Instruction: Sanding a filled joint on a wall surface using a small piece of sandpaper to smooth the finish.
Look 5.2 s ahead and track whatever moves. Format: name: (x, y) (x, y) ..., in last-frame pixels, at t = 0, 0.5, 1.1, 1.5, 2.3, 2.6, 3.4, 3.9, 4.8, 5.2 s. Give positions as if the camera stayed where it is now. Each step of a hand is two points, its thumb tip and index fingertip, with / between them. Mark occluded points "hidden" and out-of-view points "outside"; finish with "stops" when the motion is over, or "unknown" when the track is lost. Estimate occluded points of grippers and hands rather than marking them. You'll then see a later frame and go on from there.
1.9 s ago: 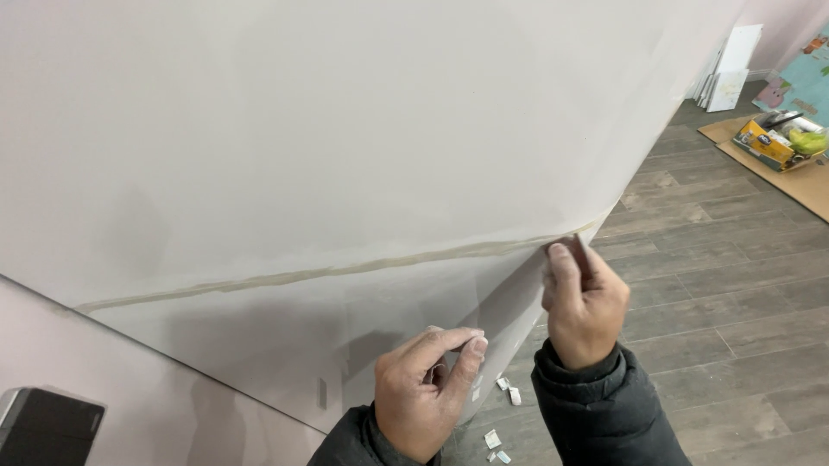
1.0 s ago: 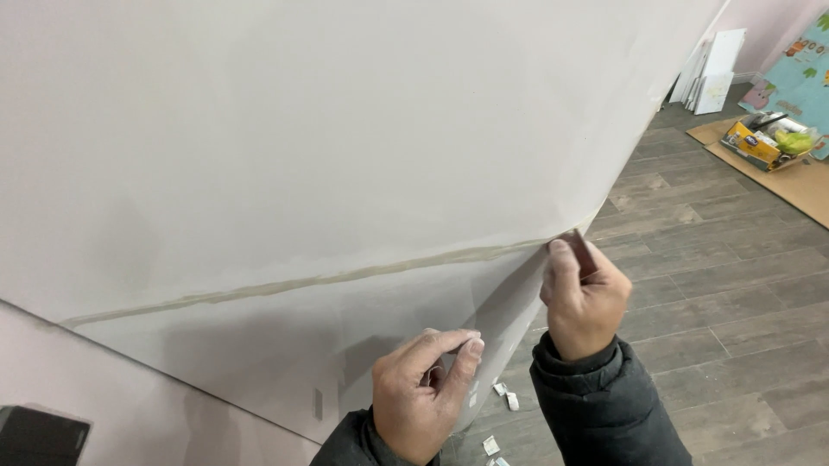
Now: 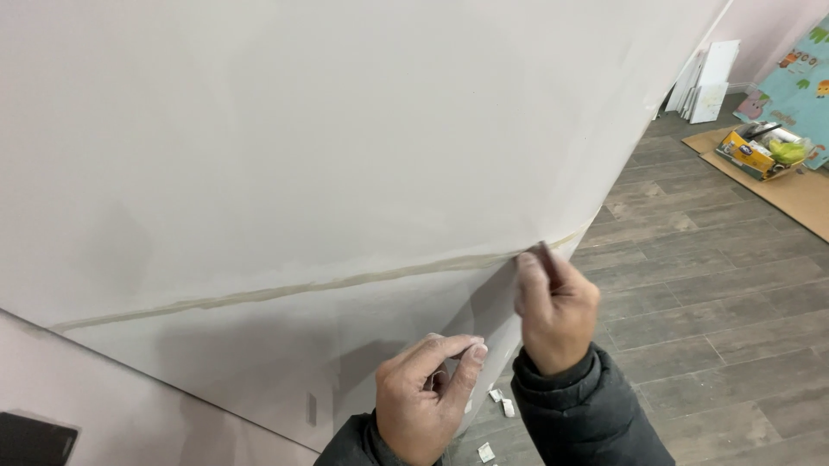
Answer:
small folded piece of brown sandpaper: (545, 263) (535, 266) (554, 259) (550, 258) (583, 251) (536, 266) (580, 252) (567, 257) (554, 257) (542, 259)
right hand: (527, 260)/(515, 288) (518, 262)/(510, 297) (529, 255)/(520, 296) (533, 254)/(517, 274) (548, 252)/(530, 273) (519, 262)/(507, 274) (565, 248)/(551, 283) (554, 249)/(539, 280) (541, 251)/(529, 271) (526, 255)/(522, 247)

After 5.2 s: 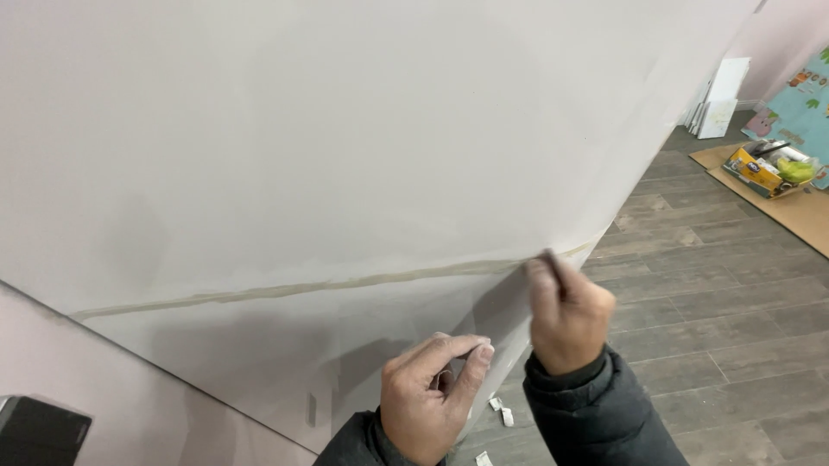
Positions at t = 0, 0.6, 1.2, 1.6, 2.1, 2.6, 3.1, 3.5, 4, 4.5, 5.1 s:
small folded piece of brown sandpaper: (552, 268) (531, 275) (528, 274) (574, 264) (567, 266) (539, 273) (548, 265) (547, 309) (519, 335) (537, 268) (562, 266)
left hand: (485, 348)/(486, 351) (487, 350)/(488, 352) (495, 352)/(495, 355) (491, 349)/(491, 352) (505, 354)/(504, 359) (509, 359)/(508, 357) (510, 366)/(509, 368) (517, 357)/(497, 332) (509, 345)/(504, 340) (490, 349)/(490, 333) (486, 347)/(485, 339)
right hand: (537, 263)/(532, 255) (519, 269)/(517, 299) (527, 265)/(521, 265) (559, 257)/(547, 290) (552, 260)/(535, 278) (528, 270)/(522, 267) (533, 259)/(533, 247) (534, 304)/(531, 295) (515, 344)/(525, 323) (539, 269)/(544, 276) (556, 268)/(571, 275)

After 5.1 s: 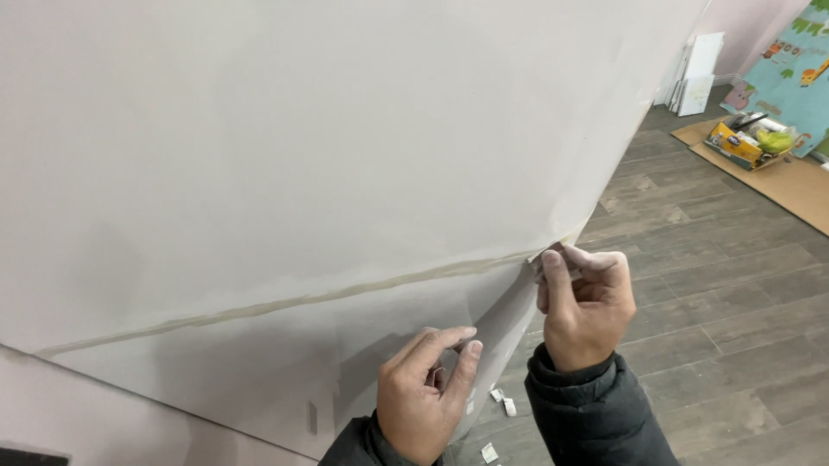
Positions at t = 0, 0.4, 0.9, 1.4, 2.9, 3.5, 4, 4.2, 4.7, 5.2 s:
small folded piece of brown sandpaper: (547, 258) (543, 260) (545, 259) (539, 261) (532, 261) (536, 262) (524, 263) (515, 267) (528, 267) (540, 263)
right hand: (541, 260)/(557, 267) (554, 255)/(564, 265) (558, 250)/(566, 261) (550, 253)/(558, 263) (537, 255)/(546, 268) (542, 255)/(555, 267) (531, 253)/(539, 266) (521, 260)/(532, 272) (538, 258)/(547, 272) (551, 257)/(561, 274)

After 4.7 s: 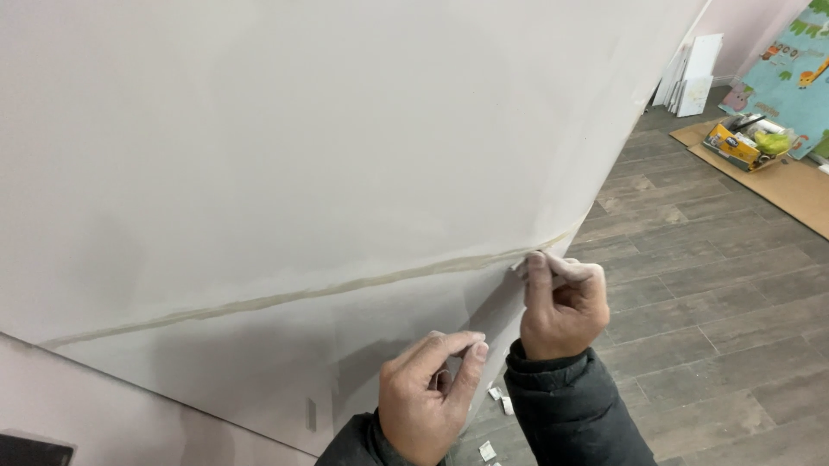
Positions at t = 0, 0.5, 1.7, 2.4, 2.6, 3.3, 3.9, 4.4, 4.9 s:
small folded piece of brown sandpaper: (528, 264) (541, 260) (535, 259) (531, 262) (534, 261) (514, 269) (515, 268) (510, 273) (517, 267)
left hand: (482, 347)/(483, 342) (483, 346)/(486, 344) (498, 350)/(499, 351) (499, 346)/(501, 346) (502, 350)/(501, 349) (483, 354)/(483, 353) (478, 356)/(481, 352) (469, 356)/(471, 352) (478, 362)/(479, 357)
right hand: (538, 255)/(547, 269) (552, 254)/(562, 272) (544, 252)/(555, 269) (542, 258)/(553, 274) (545, 258)/(554, 265) (526, 265)/(542, 276) (516, 264)/(535, 278) (515, 261)/(531, 277) (522, 258)/(536, 269)

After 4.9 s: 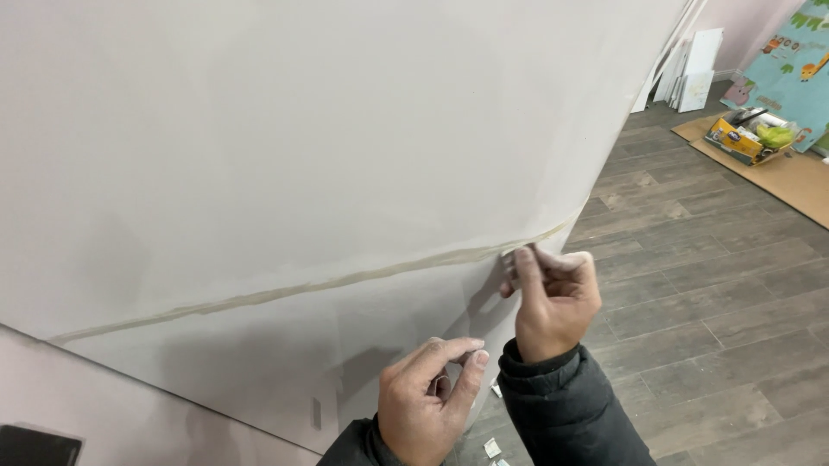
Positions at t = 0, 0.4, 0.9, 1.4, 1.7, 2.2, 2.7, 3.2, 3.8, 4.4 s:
small folded piece of brown sandpaper: (519, 261) (515, 265) (515, 262) (515, 261) (527, 260) (538, 255) (539, 259) (547, 258) (546, 256) (506, 266)
left hand: (481, 354)/(482, 350) (485, 354)/(486, 351) (494, 354)/(494, 351) (499, 351)/(497, 347) (503, 349)/(505, 348) (504, 345)/(503, 344) (506, 345)/(507, 345) (504, 346)/(506, 345) (511, 349)/(511, 346) (500, 345)/(500, 344)
right hand: (524, 253)/(538, 263) (516, 258)/(534, 268) (510, 257)/(528, 261) (508, 257)/(529, 264) (521, 254)/(539, 260) (538, 248)/(555, 258) (537, 253)/(553, 263) (545, 248)/(560, 256) (544, 245)/(560, 257) (503, 261)/(522, 272)

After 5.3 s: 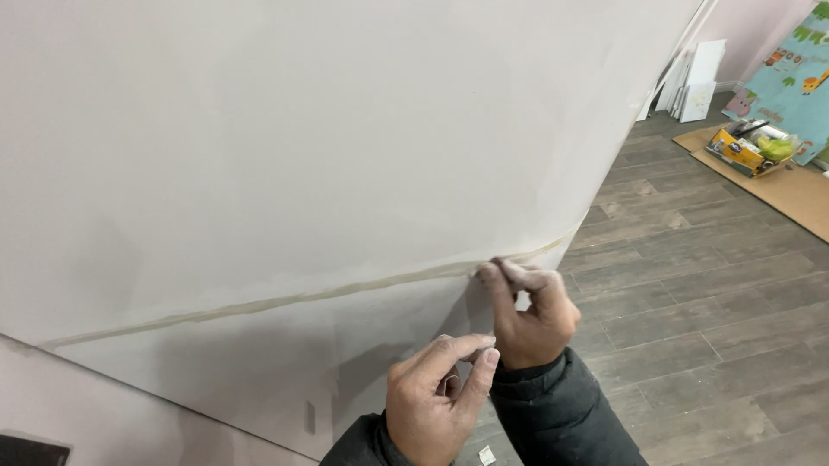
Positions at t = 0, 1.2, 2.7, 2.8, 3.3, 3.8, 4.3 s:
small folded piece of brown sandpaper: (492, 272) (485, 281) (531, 265) (547, 262) (518, 271) (521, 313) (499, 336)
left hand: (492, 353)/(492, 344) (486, 353)/(488, 347) (496, 360)/(496, 355) (499, 360)/(499, 358) (500, 360)/(502, 358) (498, 341)/(486, 309) (492, 343)/(500, 335)
right hand: (486, 266)/(503, 271) (478, 276)/(497, 287) (523, 257)/(541, 263) (542, 253)/(560, 259) (512, 268)/(529, 270) (527, 313)/(543, 284) (510, 338)/(510, 305)

